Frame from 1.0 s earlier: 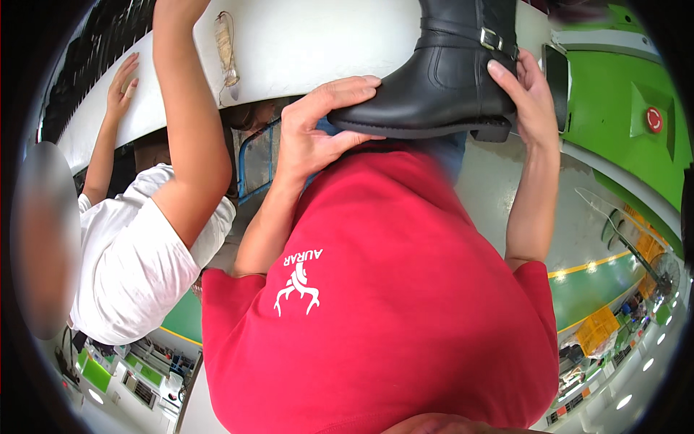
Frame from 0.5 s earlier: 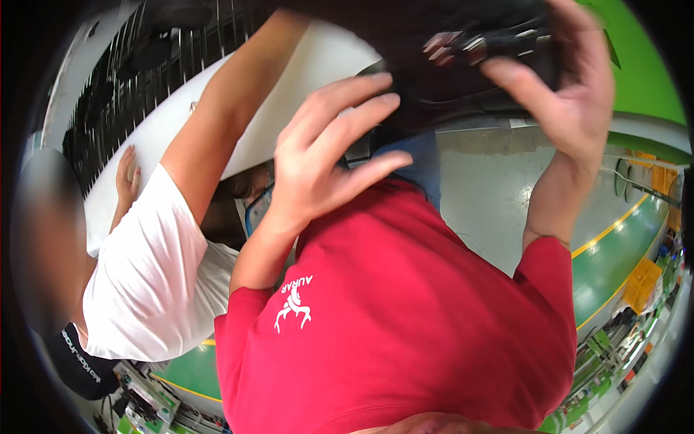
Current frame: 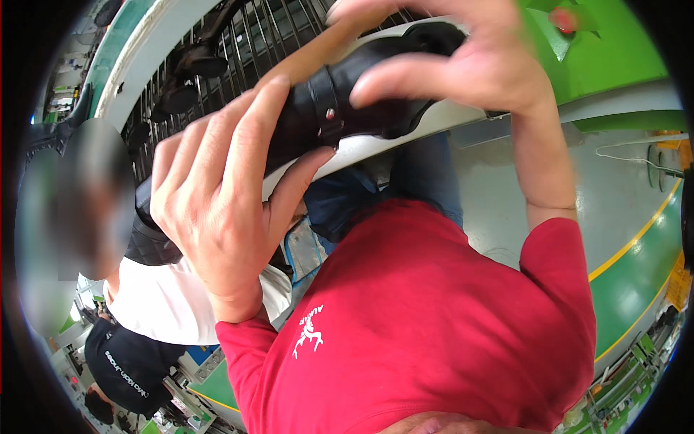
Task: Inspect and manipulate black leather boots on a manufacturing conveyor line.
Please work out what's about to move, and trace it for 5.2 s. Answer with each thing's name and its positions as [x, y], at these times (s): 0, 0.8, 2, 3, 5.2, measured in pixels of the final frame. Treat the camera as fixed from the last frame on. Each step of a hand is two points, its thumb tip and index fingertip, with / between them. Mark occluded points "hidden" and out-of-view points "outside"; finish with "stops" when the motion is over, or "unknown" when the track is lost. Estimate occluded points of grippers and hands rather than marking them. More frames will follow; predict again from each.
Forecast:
black leather boot: [314, 114] [262, 124] [279, 95] [303, 129] [309, 117]
left hand: [310, 158]/[273, 91] [285, 156]/[245, 106] [302, 100]/[277, 64] [328, 167]/[298, 103] [334, 163]/[299, 125]
right hand: [417, 71]/[373, 13] [356, 43]/[323, 42] [374, 22]/[337, 27] [393, 110]/[371, 54] [368, 133]/[346, 102]

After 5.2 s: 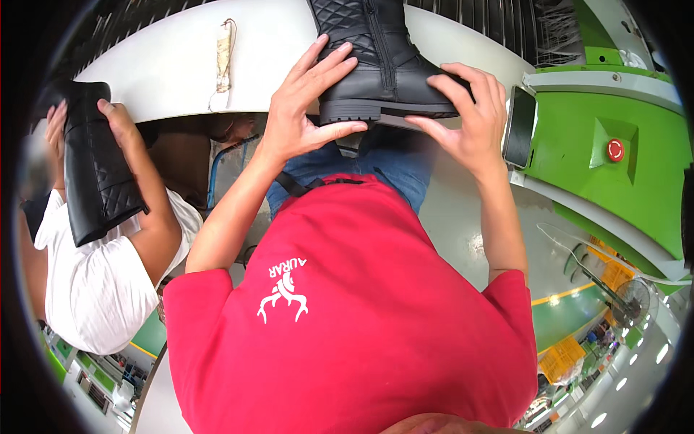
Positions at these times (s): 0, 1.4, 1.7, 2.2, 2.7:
left hand: [363, 124]/[360, 60] [366, 122]/[365, 68] [412, 109]/[437, 55] [417, 107]/[444, 58] [419, 114]/[443, 65]
right hand: [417, 118]/[432, 79] [442, 96]/[489, 37] [433, 113]/[457, 72] [415, 111]/[439, 70] [456, 120]/[507, 108]

